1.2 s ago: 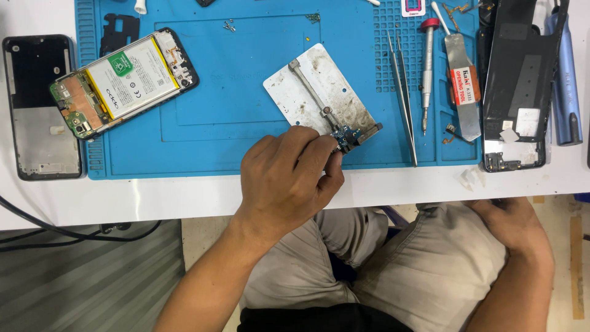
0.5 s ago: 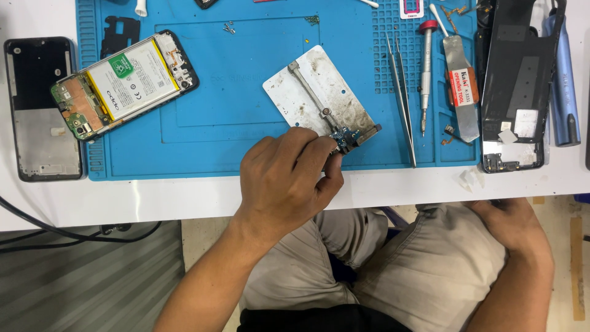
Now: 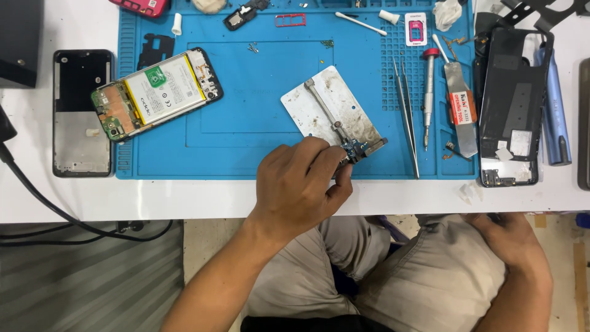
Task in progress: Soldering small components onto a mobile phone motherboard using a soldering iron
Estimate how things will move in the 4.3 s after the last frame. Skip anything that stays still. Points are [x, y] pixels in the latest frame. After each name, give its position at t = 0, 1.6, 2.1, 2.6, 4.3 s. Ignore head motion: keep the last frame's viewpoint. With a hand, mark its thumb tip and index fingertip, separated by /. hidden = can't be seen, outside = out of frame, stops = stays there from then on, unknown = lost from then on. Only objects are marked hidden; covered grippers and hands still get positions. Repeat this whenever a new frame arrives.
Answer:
black hot air gun: [5, 124] [5, 124] [5, 124] [5, 124] [86, 271]
right hand: [468, 213]/[477, 199] [468, 213]/[480, 206] [471, 208]/[483, 200] [467, 209]/[489, 208] [459, 210]/[454, 198]

